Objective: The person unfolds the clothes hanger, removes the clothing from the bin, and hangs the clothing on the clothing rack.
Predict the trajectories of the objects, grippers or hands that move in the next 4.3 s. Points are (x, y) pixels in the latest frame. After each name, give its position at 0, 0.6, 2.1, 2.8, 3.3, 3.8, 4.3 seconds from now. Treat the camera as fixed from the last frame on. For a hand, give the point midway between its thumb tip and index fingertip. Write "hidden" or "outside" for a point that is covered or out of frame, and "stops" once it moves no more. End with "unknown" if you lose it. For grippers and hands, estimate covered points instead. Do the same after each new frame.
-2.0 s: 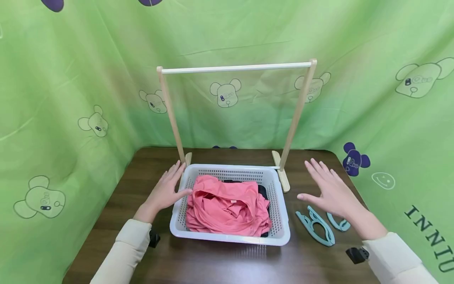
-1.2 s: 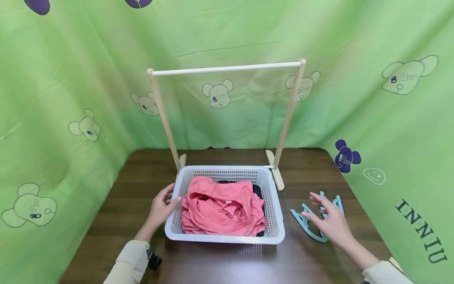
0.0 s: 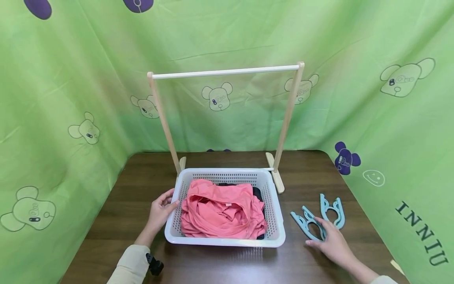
light blue folding hanger: (309, 225) (308, 223) (306, 221) (307, 198) (291, 189) (272, 187) (256, 188)
left hand: (189, 196) (189, 196) (189, 196) (189, 196) (184, 192) (204, 185) (232, 186)
right hand: (322, 230) (321, 226) (325, 216) (326, 190) (312, 183) (293, 179) (276, 180)

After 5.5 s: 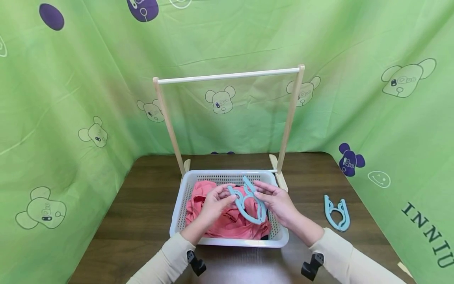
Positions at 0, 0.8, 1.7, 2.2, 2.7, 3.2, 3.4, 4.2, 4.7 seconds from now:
light blue folding hanger: (249, 204) (251, 204) (249, 184) (247, 173) (244, 169) (243, 169) (244, 169) (246, 177) (247, 180)
left hand: (248, 191) (235, 184) (225, 181) (227, 182) (227, 184) (227, 181) (227, 181) (231, 185) (233, 189)
right hand: (267, 188) (281, 175) (294, 170) (293, 176) (287, 179) (283, 178) (283, 178) (285, 184) (286, 186)

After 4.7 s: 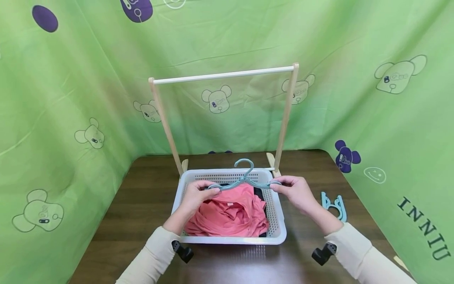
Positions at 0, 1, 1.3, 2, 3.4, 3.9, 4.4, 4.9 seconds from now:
light blue folding hanger: (244, 179) (240, 175) (240, 173) (238, 169) (237, 166) (236, 165) (234, 164) (239, 167)
left hand: (230, 188) (227, 186) (227, 185) (227, 182) (228, 184) (227, 181) (223, 179) (228, 180)
right hand: (283, 184) (294, 170) (298, 167) (302, 163) (300, 166) (300, 167) (300, 169) (285, 166)

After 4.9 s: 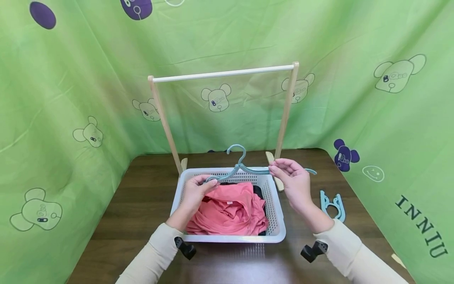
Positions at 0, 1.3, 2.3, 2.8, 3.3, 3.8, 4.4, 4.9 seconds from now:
light blue folding hanger: (239, 166) (251, 178) (252, 179) (254, 178) (254, 177) (255, 175) (256, 170) (257, 167)
left hand: (228, 179) (233, 182) (226, 176) (221, 173) (217, 170) (216, 172) stops
right hand: (285, 164) (266, 181) (267, 183) (269, 183) (270, 181) (271, 180) (272, 175) (273, 172)

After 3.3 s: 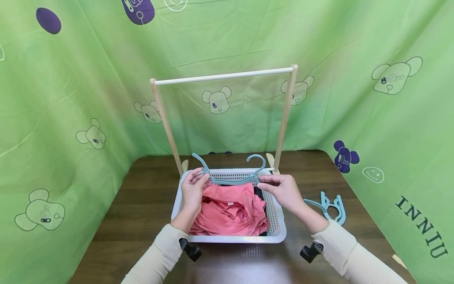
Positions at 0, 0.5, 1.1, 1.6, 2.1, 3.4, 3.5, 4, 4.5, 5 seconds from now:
light blue folding hanger: (255, 177) (255, 176) (256, 171) (257, 168) (257, 168) (275, 163) (275, 163) (276, 166) (281, 166) (288, 164)
left hand: (218, 171) (217, 173) (216, 173) (218, 175) (218, 176) (209, 184) (209, 186) (210, 195) stops
right hand: (270, 182) (271, 180) (272, 176) (274, 173) (274, 175) (290, 169) (290, 170) (292, 171) (296, 171) (303, 171)

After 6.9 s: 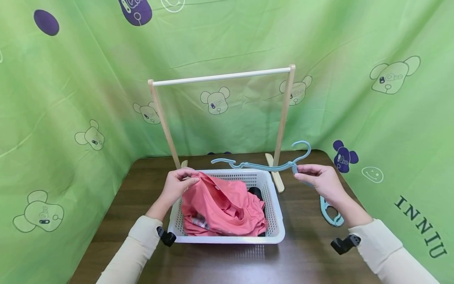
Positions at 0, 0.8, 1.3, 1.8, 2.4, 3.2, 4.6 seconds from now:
light blue folding hanger: (292, 164) (291, 166) (288, 167) (288, 167) (285, 169) (282, 169) (271, 168)
left hand: (210, 176) (210, 169) (215, 167) (216, 167) (221, 169) (231, 173) (249, 171)
right hand: (308, 171) (306, 173) (303, 174) (304, 174) (302, 176) (299, 175) (287, 173)

